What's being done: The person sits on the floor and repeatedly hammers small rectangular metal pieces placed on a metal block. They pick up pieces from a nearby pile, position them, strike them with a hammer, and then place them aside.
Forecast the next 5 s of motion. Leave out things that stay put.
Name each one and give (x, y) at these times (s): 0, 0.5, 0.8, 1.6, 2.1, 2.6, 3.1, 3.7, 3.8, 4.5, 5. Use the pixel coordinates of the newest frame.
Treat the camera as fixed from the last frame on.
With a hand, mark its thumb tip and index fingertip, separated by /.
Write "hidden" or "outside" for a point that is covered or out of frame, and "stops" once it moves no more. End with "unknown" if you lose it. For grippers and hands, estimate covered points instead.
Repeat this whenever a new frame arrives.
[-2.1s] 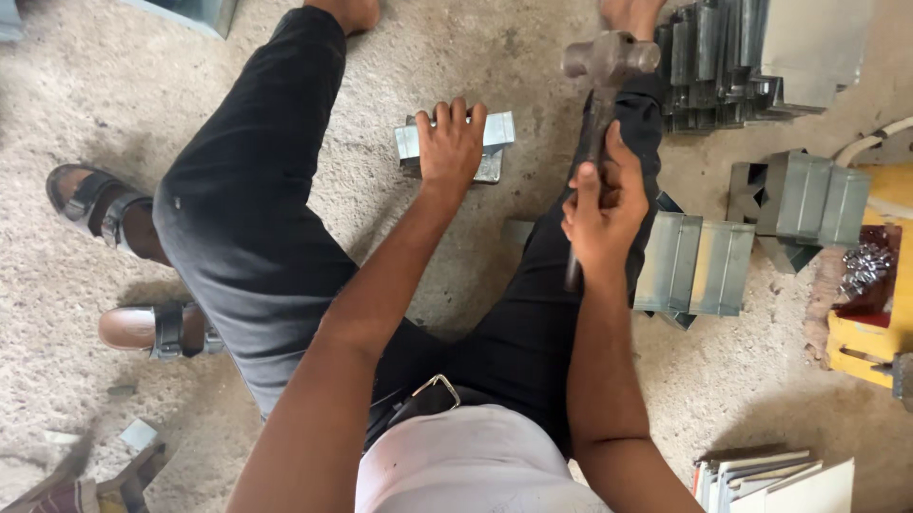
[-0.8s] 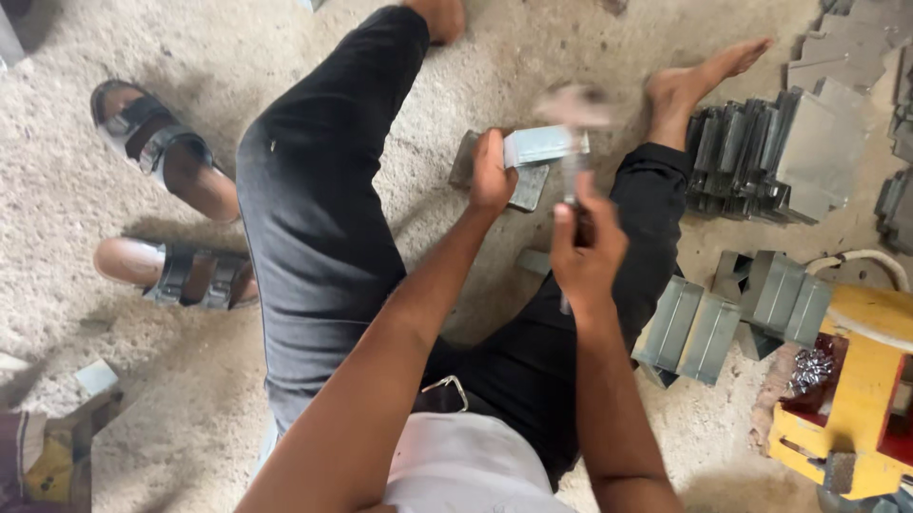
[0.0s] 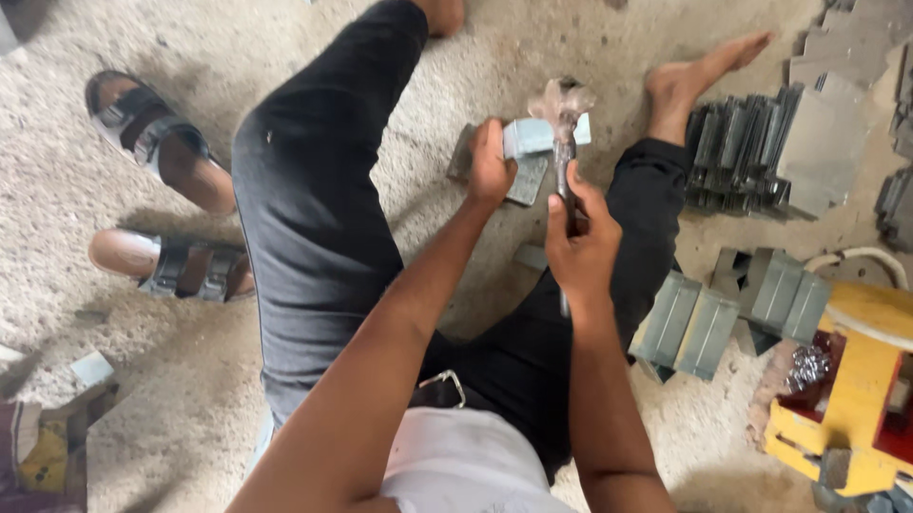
ball-peen hammer: (564, 171) (644, 183) (601, 184) (585, 227) (611, 221) (580, 222) (584, 226) (610, 250) (587, 230) (575, 232) (538, 234)
rectangular sheet-metal tray: (544, 135) (499, 149) (501, 155) (488, 156) (477, 144) (484, 156) (491, 153) (535, 156) (520, 145) (470, 120) (478, 144)
left hand: (508, 161)/(509, 136) (511, 140)/(516, 125) (511, 147)/(515, 134) (511, 135)/(513, 118) (524, 156)/(507, 156) (528, 144)/(507, 147) (538, 140)/(515, 150) (503, 144)/(500, 136) (489, 129)/(491, 132) (508, 143)/(511, 135) (452, 83)/(436, 81)
right hand: (549, 200)/(563, 175) (622, 207)/(647, 180) (589, 194)/(602, 172) (574, 225)/(587, 209) (591, 238)/(630, 215) (575, 233)/(605, 206) (575, 245)/(598, 220) (589, 281)/(637, 248) (561, 255)/(602, 222) (562, 225)/(592, 202) (534, 232)/(546, 214)

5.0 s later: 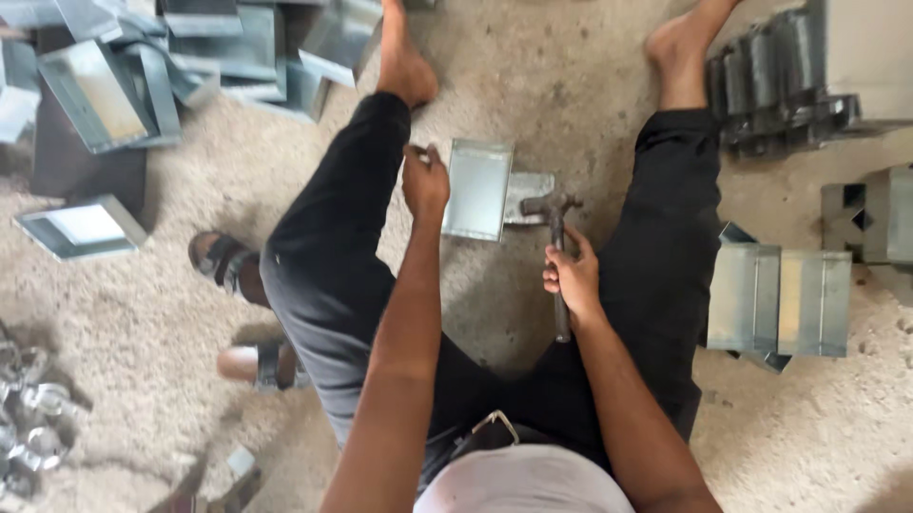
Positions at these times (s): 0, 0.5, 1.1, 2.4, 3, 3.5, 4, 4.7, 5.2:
ball-peen hammer: (558, 254) (559, 255) (556, 256) (646, 320) (573, 255) (549, 232) (556, 244) (536, 248) (722, 247)
rectangular sheet-metal tray: (743, 298) (743, 298) (743, 298) (582, 259) (484, 213) (496, 212) (525, 175) (533, 172) (504, 196)
left hand: (435, 148)/(424, 150) (453, 188)/(443, 166) (274, 135)/(273, 114) (512, 209)/(552, 221) (459, 196)/(470, 169) (475, 193)/(493, 174) (485, 200)/(481, 173) (491, 194)/(486, 169) (516, 181)/(514, 174)
right hand: (550, 254)/(563, 232) (549, 256)/(561, 232) (543, 263)/(548, 239) (664, 290)/(645, 285) (566, 262)/(561, 240) (536, 246)/(557, 201) (539, 262)/(567, 223) (530, 268)/(544, 226) (658, 261)/(733, 231)

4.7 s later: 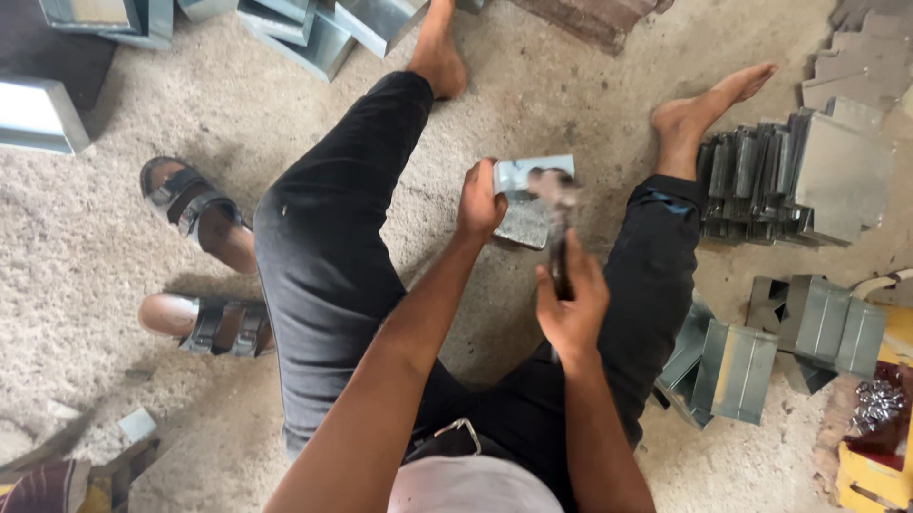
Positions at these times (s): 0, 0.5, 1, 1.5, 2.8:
ball-peen hammer: (556, 249) (751, 280) (607, 215) (614, 247) (572, 215)
rectangular sheet-metal tray: (531, 177) (497, 193) (492, 192) (560, 179) (565, 180)
left hand: (498, 187)/(501, 161) (523, 180)/(522, 173) (517, 181)/(517, 176) (524, 194)/(521, 166) (526, 193)/(523, 168)
right hand: (543, 267)/(571, 229) (686, 283)/(763, 268) (592, 228)/(623, 193) (598, 270)/(640, 229) (561, 233)/(579, 190)

